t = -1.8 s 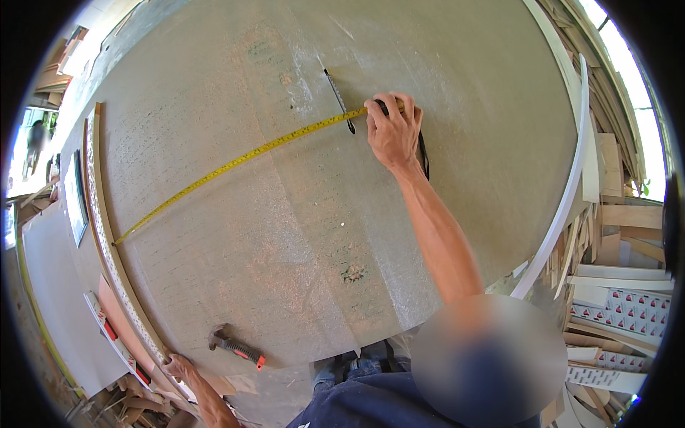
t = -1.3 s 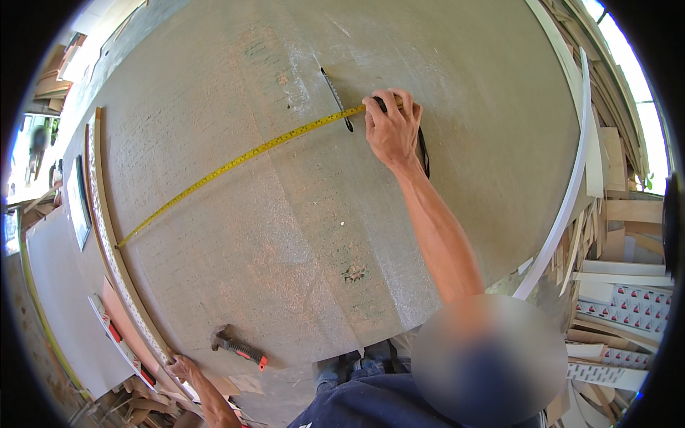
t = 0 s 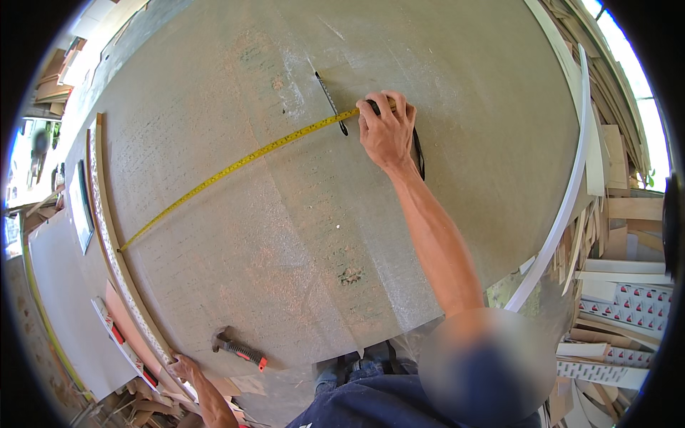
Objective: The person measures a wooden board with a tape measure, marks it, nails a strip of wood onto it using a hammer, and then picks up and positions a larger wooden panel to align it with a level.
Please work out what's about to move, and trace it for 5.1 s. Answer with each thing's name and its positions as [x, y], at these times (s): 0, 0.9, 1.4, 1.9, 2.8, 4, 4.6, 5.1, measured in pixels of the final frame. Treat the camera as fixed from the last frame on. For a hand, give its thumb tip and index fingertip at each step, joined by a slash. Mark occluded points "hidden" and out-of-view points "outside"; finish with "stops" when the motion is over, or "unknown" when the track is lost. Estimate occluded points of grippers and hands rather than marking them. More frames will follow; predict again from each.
black tape measure with yellow blade: [378, 107] [378, 106] [378, 106] [377, 106] [378, 113] hidden [157, 370] [151, 368]
claw hammer with black and orange handle: [238, 349] [238, 349] [238, 349] [238, 349] [238, 349] [234, 346] [244, 329] [266, 310]
left hand: [170, 349]/[171, 361] [171, 347]/[173, 360] [170, 349]/[171, 361] [168, 350]/[172, 362] [175, 349]/[174, 350] [201, 389]/[195, 377] [163, 363]/[158, 360] [151, 337]/[138, 332]

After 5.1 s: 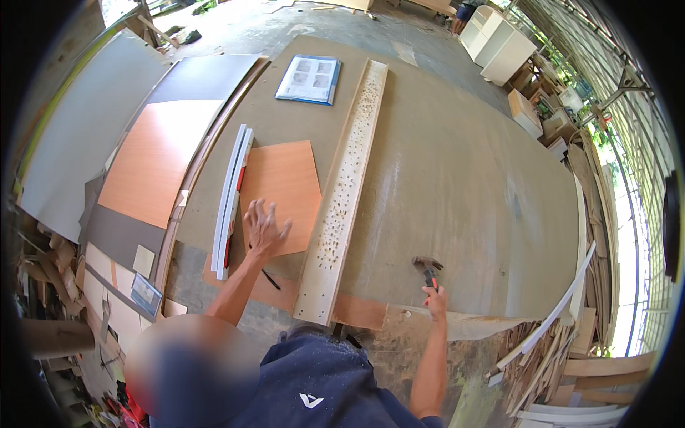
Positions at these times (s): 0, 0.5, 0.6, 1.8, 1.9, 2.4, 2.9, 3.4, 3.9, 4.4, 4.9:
claw hammer with black and orange handle: [430, 276] [386, 260] [380, 233] [375, 187] [362, 191] [383, 116] [375, 94] [370, 113] [344, 210] [333, 244] [336, 242]
left hand: [288, 222]/[273, 204] [347, 182]/[328, 160] [346, 182]/[329, 160] [340, 176]/[330, 162] [340, 178]/[329, 164] [340, 179]/[328, 167] [340, 179]/[328, 168] [344, 182]/[334, 170] [328, 169]/[323, 166] [245, 188]/[218, 173] [253, 226]/[220, 196]
right hand: [422, 293]/[428, 293] [379, 275]/[381, 277] [373, 248]/[385, 245] [364, 200]/[375, 197] [361, 208]/[370, 210] [373, 125]/[380, 133] [362, 106]/[372, 110] [369, 118]/[379, 123] [339, 221]/[350, 218] [342, 279]/[347, 272] [370, 304]/[372, 301]

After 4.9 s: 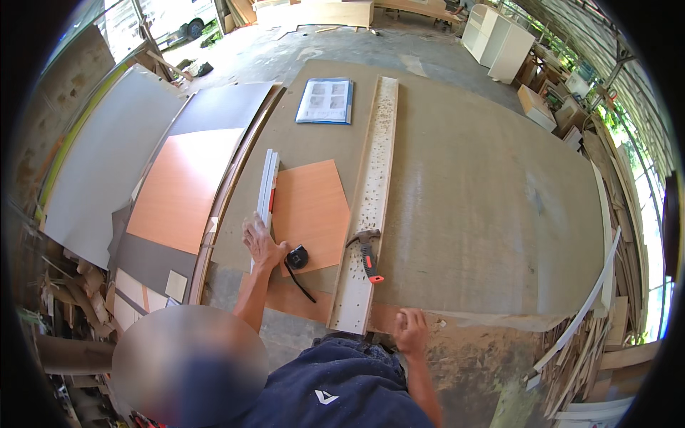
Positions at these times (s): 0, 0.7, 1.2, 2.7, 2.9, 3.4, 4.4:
black tape measure with yellow blade: [298, 257] hidden hidden [277, 198] [278, 200] [283, 206] [283, 206]
small orange laminate sheet: [310, 214] [313, 211] [319, 199] [323, 182] stops
left hand: [286, 245]/[252, 219] [320, 271]/[333, 253] [300, 236]/[310, 216] [300, 195]/[292, 184] [296, 191]/[284, 179] [241, 221]/[236, 227] [410, 277]/[413, 288]
right hand: [403, 312]/[405, 310] [349, 309]/[352, 305] [357, 313]/[359, 311] [398, 307]/[401, 308] [395, 309]/[398, 310] [424, 318]/[424, 318] [543, 337]/[543, 342]

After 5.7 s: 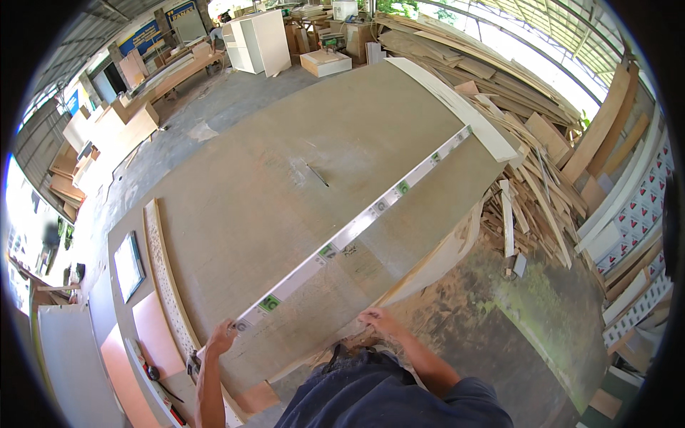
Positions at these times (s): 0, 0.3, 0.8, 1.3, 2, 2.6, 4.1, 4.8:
long white strip with green logos: [351, 230] [342, 223] [355, 211] [363, 207] stops
wide white board with saw slits: [455, 102] [455, 102] [455, 102] [455, 102] [455, 102] [463, 118] [506, 108] [485, 90]
rectangular plywood panel: hidden hidden hidden hidden hidden [495, 142] [495, 142] [467, 162]
left hand: [237, 332]/[235, 324] [233, 318]/[226, 305] [234, 302]/[229, 292] [394, 232]/[394, 235] [462, 174]/[460, 176] [473, 162]/[471, 163] [495, 160]/[491, 158] [500, 157]/[492, 153]
right hand: [360, 318]/[357, 318] [395, 316]/[394, 315] [437, 377]/[439, 380] [476, 326]/[475, 329] [501, 225]/[498, 228] [497, 163]/[497, 168] [528, 139]/[527, 142] [483, 187]/[484, 193]

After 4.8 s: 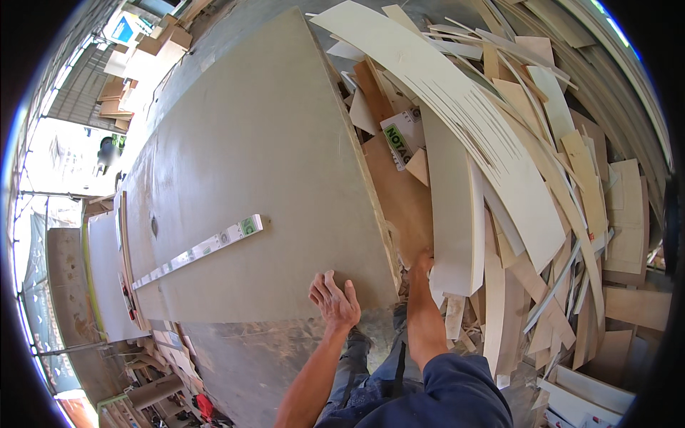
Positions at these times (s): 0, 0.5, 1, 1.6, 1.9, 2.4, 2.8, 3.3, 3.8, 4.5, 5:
rectangular plywood panel: [401, 203] [414, 163] [412, 192] [367, 196] [221, 271] [190, 368] [171, 350] [155, 327] [151, 310] stops
left hand: [351, 283]/[333, 271] [350, 285]/[330, 275] [361, 278]/[341, 268] [319, 290]/[325, 288] [256, 335]/[266, 332] [204, 376]/[203, 366] [183, 355]/[184, 349] [168, 330]/[170, 326] [166, 316]/[172, 320] [162, 314]/[167, 318] [157, 281]/[153, 273]
right hand: [426, 246]/[431, 249] [468, 207]/[465, 204] [513, 250]/[505, 246] [466, 300]/[476, 280] [339, 310]/[332, 295] [226, 344]/[222, 336] [201, 330]/[201, 328] [180, 329]/[177, 319] [182, 320]/[175, 309] [179, 316]/[175, 304] [172, 320]/[172, 309]

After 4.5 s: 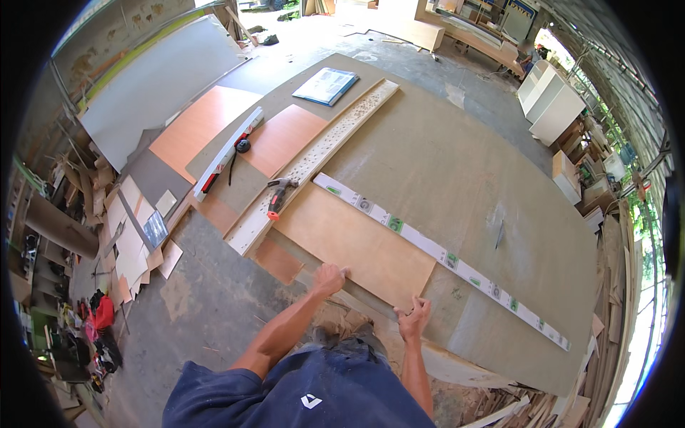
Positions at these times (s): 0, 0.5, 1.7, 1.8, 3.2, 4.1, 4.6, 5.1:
long white strip with green logos: [444, 257] [444, 257] [444, 257] [444, 257] [444, 257] [442, 261] [431, 260] [435, 254]
rectangular plywood panel: [355, 242] [354, 243] [382, 253] [382, 257] [382, 257] [364, 246] [347, 237] [361, 226]
left hand: [345, 270]/[339, 278] [399, 236]/[403, 221] [372, 226]/[381, 214] [368, 223]/[378, 212] [375, 298]/[364, 292] [383, 231]/[385, 210] [383, 232]/[382, 213] [388, 223]/[385, 206]
right hand: [395, 312]/[414, 298] [384, 307]/[408, 300] [361, 289]/[369, 282] [381, 299]/[389, 293] [544, 388]/[537, 397] [342, 290]/[354, 276] [326, 274]/[345, 256] [332, 266]/[349, 247]

